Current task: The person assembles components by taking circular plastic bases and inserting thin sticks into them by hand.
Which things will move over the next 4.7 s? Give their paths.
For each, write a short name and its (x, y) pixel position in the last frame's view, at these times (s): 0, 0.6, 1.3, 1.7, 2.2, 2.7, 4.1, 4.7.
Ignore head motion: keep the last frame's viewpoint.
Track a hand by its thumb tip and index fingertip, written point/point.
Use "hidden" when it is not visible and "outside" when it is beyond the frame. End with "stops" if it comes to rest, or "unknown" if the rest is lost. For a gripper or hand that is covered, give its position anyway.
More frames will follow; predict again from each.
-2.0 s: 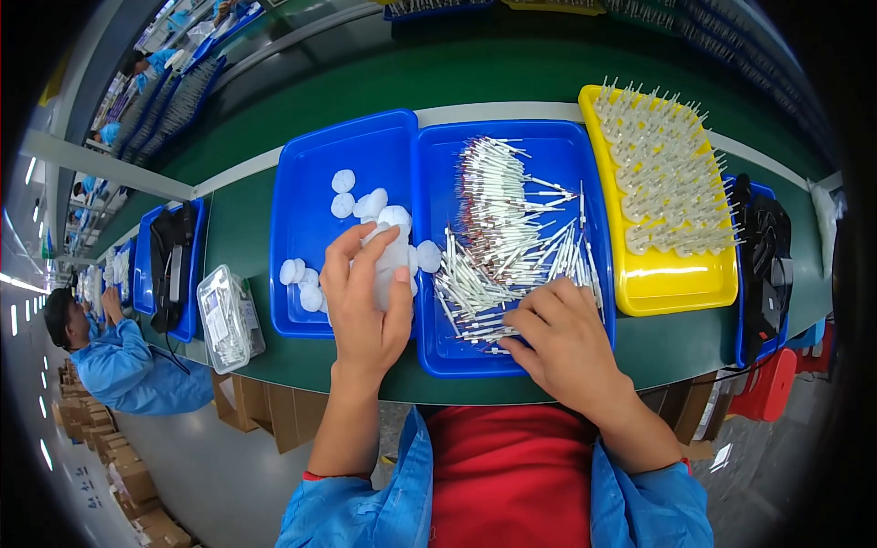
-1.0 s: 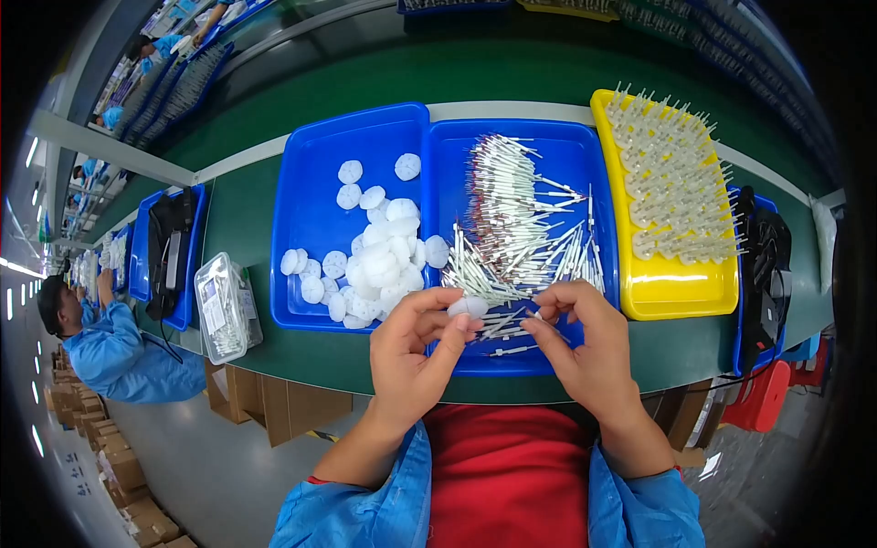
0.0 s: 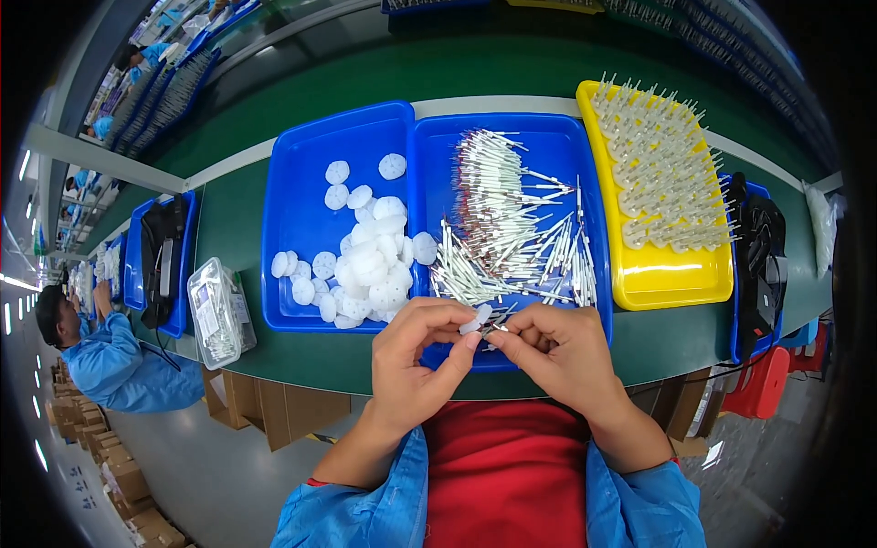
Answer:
thin white stick: (502, 327) (497, 334) (492, 338) (489, 344) (488, 344) (471, 351) (496, 370) hidden
left hand: (473, 337)/(469, 313) (478, 339)/(474, 314) (474, 343)/(470, 327) (475, 347)/(465, 316) (471, 347)/(465, 327) (449, 325)/(456, 304) (471, 341)/(465, 324) (477, 339)/(469, 318)
right hand: (494, 339)/(510, 340) (493, 348)/(498, 337) (492, 350)/(498, 347) (485, 354)/(491, 340) (486, 354)/(491, 342) (504, 340)/(504, 329) (493, 354)/(499, 345) (492, 349)/(497, 338)

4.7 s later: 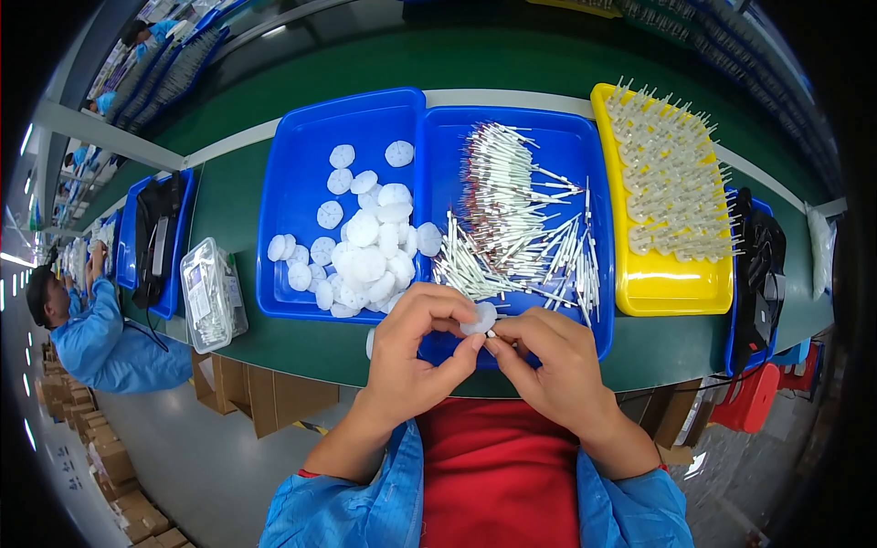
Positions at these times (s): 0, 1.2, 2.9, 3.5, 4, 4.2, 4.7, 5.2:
thin white stick: (492, 334) (484, 353) hidden hidden hidden hidden hidden hidden
left hand: (478, 336)/(471, 313) (459, 319)/(457, 300) (477, 330)/(477, 309) (482, 335)/(476, 316) (480, 334)/(486, 302) (471, 324)/(466, 300) (462, 318)/(464, 294) (463, 322)/(470, 295)
right hand: (492, 347)/(499, 335) (511, 336)/(515, 322) (500, 342)/(507, 330) (496, 343)/(502, 333) (498, 346)/(502, 330) (517, 337)/(518, 324) (508, 333)/(513, 319) (515, 331)/(517, 323)

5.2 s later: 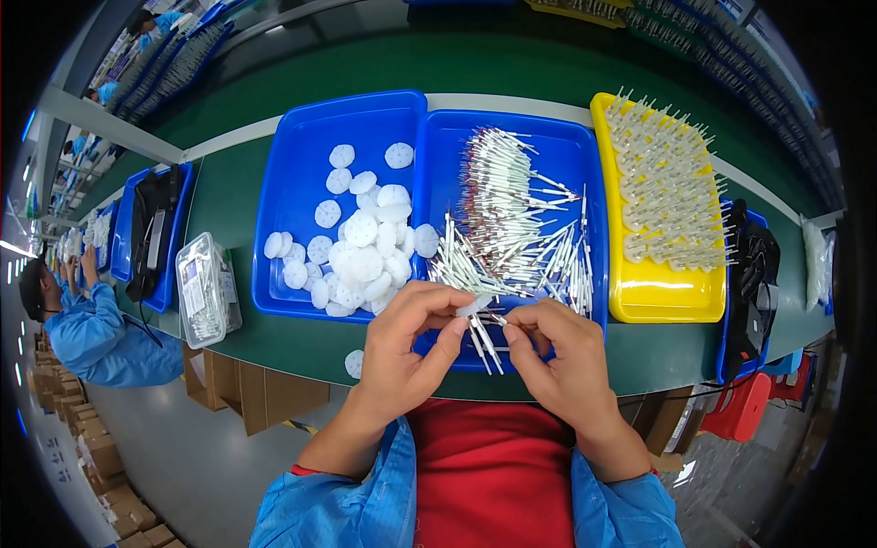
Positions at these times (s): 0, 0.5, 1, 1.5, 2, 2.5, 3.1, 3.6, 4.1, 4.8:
round white plastic base: (474, 306) (476, 316) (475, 324) (474, 318) (459, 303) (446, 293) (462, 302) (464, 305) (466, 306) (469, 317)
thin white stick: (502, 321) (493, 328) (489, 332) (485, 336) (477, 338) (465, 338) hidden hidden hidden hidden
left hand: (458, 324)/(466, 298) (468, 332)/(470, 314) (471, 335)/(470, 323) (471, 342)/(477, 315) (451, 319)/(448, 301) (431, 305)/(429, 283) (447, 319)/(455, 296) (449, 325)/(460, 302) (451, 322)/(462, 299) (466, 334)/(468, 314)
right hand: (509, 335)/(512, 327) (492, 342)/(499, 330) (490, 343)/(497, 337) (485, 347)/(491, 333) (495, 337)/(496, 327) (499, 335)/(501, 327) (503, 338)/(498, 317) (499, 338)/(500, 322) (496, 338)/(501, 322) (492, 339)/(497, 325)

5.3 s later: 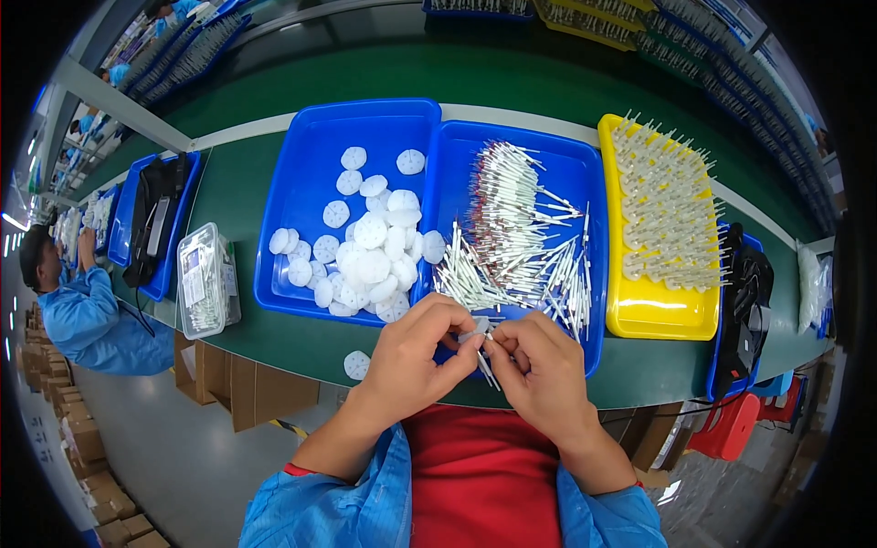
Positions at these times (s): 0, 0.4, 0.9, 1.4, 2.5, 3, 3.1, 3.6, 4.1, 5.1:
round white plastic base: (474, 329) (475, 326) (480, 328) (505, 347) (701, 308) stops
round white plastic base: (356, 364) (356, 364) (356, 364) (356, 364) (439, 321) (459, 313) (459, 309) (468, 319) (471, 324) (476, 325)
left hand: (475, 342)/(470, 329) (475, 346)/(477, 318) (474, 346)/(483, 320) (463, 368)/(455, 330) (432, 334)/(426, 296) (450, 331)/(451, 300) (451, 332)/(456, 302) (458, 333)/(465, 307) (468, 342)/(469, 320) (476, 346)/(476, 321)
right hand: (490, 348)/(497, 337) (488, 353)/(497, 338) (490, 355)/(496, 344) (517, 361)/(522, 327) (494, 342)/(498, 334) (490, 353)/(492, 331) (491, 355)/(493, 332) (499, 351)/(496, 335) (490, 350)/(495, 341) (486, 354)/(490, 341)

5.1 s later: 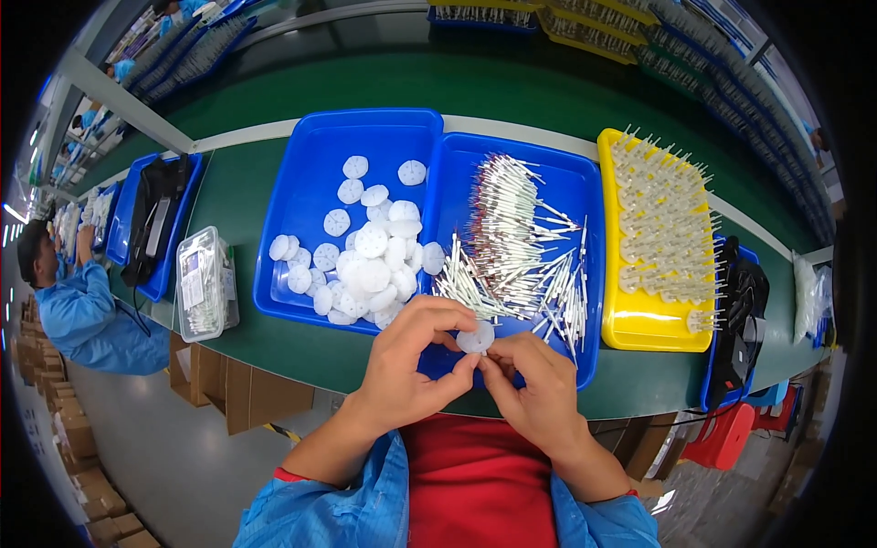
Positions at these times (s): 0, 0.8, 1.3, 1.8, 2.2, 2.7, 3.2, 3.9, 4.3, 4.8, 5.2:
round white plastic base: (476, 336) (464, 327) (468, 326) (469, 326) (468, 324) (470, 334) (472, 342) (474, 339) (447, 326) (441, 320) (459, 328)
thin white stick: (484, 355) (480, 363) (470, 361) (478, 364) (482, 362) (484, 372) (479, 381) (466, 370) (457, 363) (445, 365) (458, 373)
thin white stick: hidden (506, 360) (493, 338) (493, 342) (495, 340) (486, 347) (484, 351) (482, 357) (470, 359) (457, 358) (466, 366)
left hand: (474, 356)/(474, 331) (456, 339)/(456, 324) (451, 335)/(451, 308) (454, 340)/(460, 316) (456, 342)/(462, 317) (463, 353)/(465, 331) (467, 349)/(464, 338) (466, 359)/(474, 334) (444, 344)/(445, 319) (429, 333)/(426, 318) (442, 339)/(445, 315)
right hand: (483, 364)/(488, 351) (498, 366)/(504, 354) (496, 352)/(505, 340) (496, 354)/(500, 347) (499, 351)/(502, 346) (487, 357)/(490, 349) (483, 362)/(490, 358) (479, 367)/(487, 356) (480, 352)/(480, 334) (491, 353)/(495, 341) (484, 355)/(490, 341)

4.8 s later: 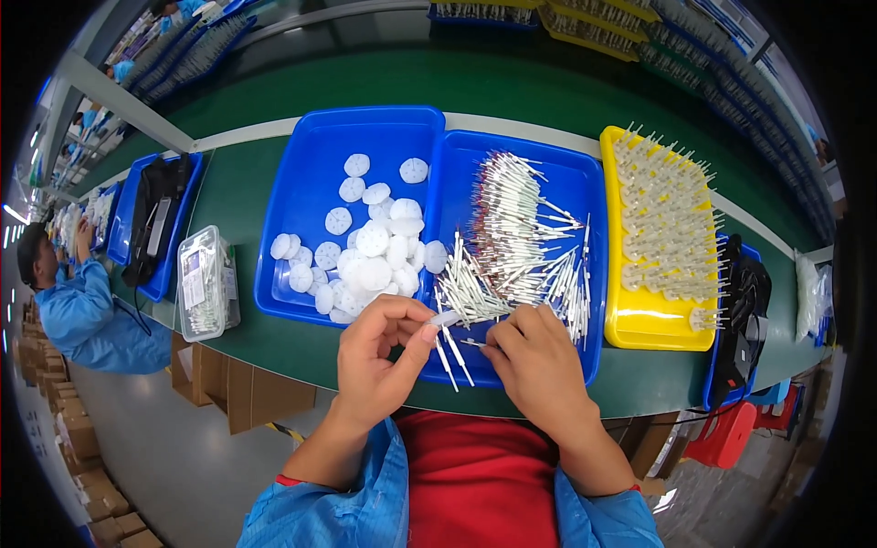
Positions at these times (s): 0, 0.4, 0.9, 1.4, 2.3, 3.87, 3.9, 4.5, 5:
round white plastic base: (443, 319) (461, 327) (461, 326) (471, 333) (472, 341) (444, 318) (447, 320) (468, 327) (470, 334)
thin white stick: (447, 364) (460, 372) (464, 371) (477, 369) hidden hidden hidden hidden hidden
thin white stick: (459, 358) (468, 365) (471, 365) (484, 369) hidden hidden hidden hidden hidden
left hand: (430, 332)/(428, 317) (444, 338)/(447, 314) (443, 337)/(450, 315) (459, 353)/(468, 331) (471, 360)/(470, 343) (429, 326)/(430, 302) (432, 328)/(433, 304) (451, 338)/(459, 315) (465, 353)/(467, 330)
right hand: (494, 352)/(497, 340) (486, 354)/(492, 340) (493, 359)/(491, 341) (490, 363)/(493, 349) (484, 366)/(488, 355) (500, 354)/(505, 341) (500, 355)/(506, 342) (495, 358)/(496, 344) (486, 360)/(494, 351)

